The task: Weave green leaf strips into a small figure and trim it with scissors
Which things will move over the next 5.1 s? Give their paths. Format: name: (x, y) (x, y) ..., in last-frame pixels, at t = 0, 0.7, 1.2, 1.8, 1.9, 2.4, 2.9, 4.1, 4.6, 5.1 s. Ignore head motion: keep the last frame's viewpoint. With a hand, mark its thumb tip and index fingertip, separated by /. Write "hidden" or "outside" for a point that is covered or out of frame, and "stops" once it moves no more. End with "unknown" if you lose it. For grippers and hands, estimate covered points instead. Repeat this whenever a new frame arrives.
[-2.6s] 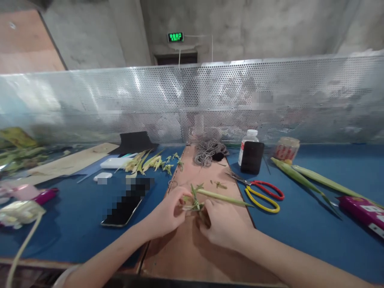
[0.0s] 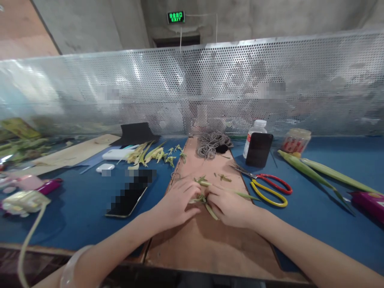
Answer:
woven green leaf figure: (202, 199) (202, 193) (200, 194) (200, 195) (200, 195) (200, 196) (198, 188) (191, 191) (192, 191) (196, 189)
left hand: (200, 208)/(203, 198) (202, 198)/(209, 191) (202, 197)/(207, 191) (202, 198)/(205, 194) (202, 198)/(205, 194) (201, 201)/(206, 193) (195, 197)/(190, 196) (197, 203)/(196, 200) (199, 200)/(198, 199) (200, 200)/(199, 196)
right hand: (210, 203)/(209, 209) (211, 196)/(207, 195) (212, 197)/(210, 199) (212, 198)/(212, 202) (212, 197)/(212, 202) (210, 200)/(207, 204) (207, 198)/(207, 204) (197, 206)/(197, 215) (199, 207)/(205, 219) (203, 203)/(207, 213)

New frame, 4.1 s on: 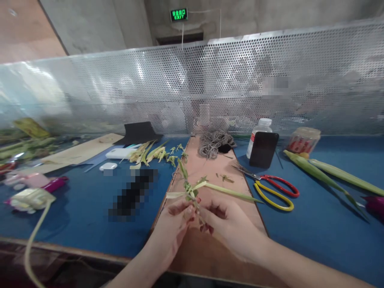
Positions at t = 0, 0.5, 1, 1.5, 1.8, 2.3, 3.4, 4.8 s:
woven green leaf figure: (191, 193) (192, 192) (197, 190) (195, 201) (195, 200) (195, 202) (193, 201) (197, 206)
left hand: (197, 205)/(196, 202) (199, 202)/(198, 201) (201, 202)/(200, 197) (192, 198)/(190, 211) (192, 202)/(192, 212) (192, 203)/(193, 212) (189, 209)/(192, 217) (193, 206)/(192, 210)
right hand: (197, 209)/(197, 218) (199, 210)/(205, 222) (204, 205)/(208, 216) (205, 212)/(209, 220) (203, 210)/(206, 213) (201, 207)/(201, 211) (205, 203)/(201, 207) (201, 207)/(199, 209)

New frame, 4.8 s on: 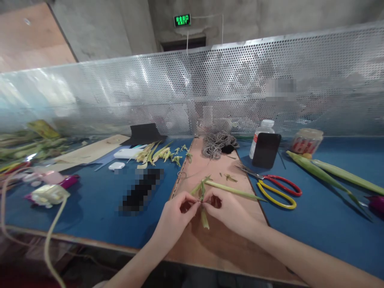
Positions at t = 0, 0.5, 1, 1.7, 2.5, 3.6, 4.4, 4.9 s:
right hand: (207, 204)/(204, 205) (205, 201)/(205, 190) (208, 204)/(204, 191) (205, 207)/(201, 202) (205, 206)/(207, 212) (204, 205)/(201, 209) (203, 207)/(202, 213) (206, 209)/(207, 213)

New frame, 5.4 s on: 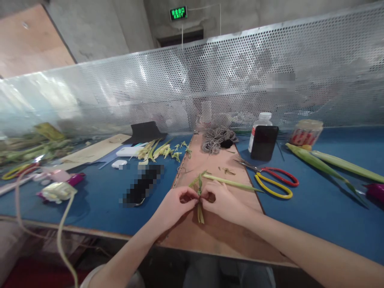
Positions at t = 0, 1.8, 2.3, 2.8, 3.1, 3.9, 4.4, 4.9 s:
small white earbud case: (119, 164) (121, 163) (190, 152) (206, 158) stops
left hand: (198, 200)/(199, 200) (129, 162)/(118, 164) (193, 155)/(188, 146) (213, 159)/(205, 150) (204, 187)/(203, 191) (196, 200)/(195, 201) stops

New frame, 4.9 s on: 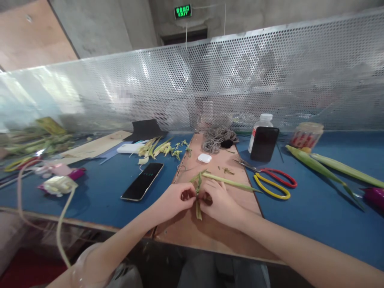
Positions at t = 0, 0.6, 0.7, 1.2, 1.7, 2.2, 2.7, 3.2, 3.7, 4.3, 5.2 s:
right hand: (205, 201)/(203, 200) (205, 199)/(203, 200) (203, 199)/(202, 199) (205, 199)/(204, 201) (212, 198)/(211, 200) (205, 198)/(206, 197) (204, 196)/(206, 195) (204, 195)/(205, 196) (207, 194)/(207, 198) stops

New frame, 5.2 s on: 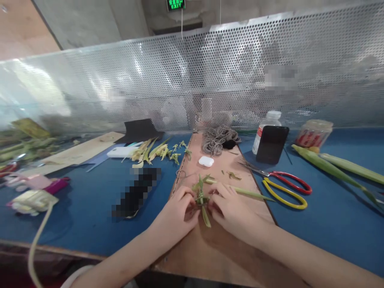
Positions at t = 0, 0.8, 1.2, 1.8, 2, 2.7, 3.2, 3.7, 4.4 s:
woven green leaf figure: (202, 201) (202, 200) (202, 201) (214, 233) (217, 232) (225, 245) (224, 242) (224, 238) (228, 239)
left hand: (195, 209)/(195, 209) (194, 205)/(199, 212) (194, 206)/(196, 213) (212, 238)/(209, 219) (217, 228)/(207, 202) (224, 256)/(233, 245) (228, 250)/(231, 249) (233, 243)/(231, 248) (236, 236)/(238, 238)
right hand: (214, 205)/(216, 212) (214, 204)/(209, 205) (215, 205)/(210, 208) (223, 235)/(220, 248) (227, 241)/(221, 250) (241, 247)/(230, 249) (238, 246)/(231, 249) (239, 237)/(226, 235) (281, 186)/(286, 187)

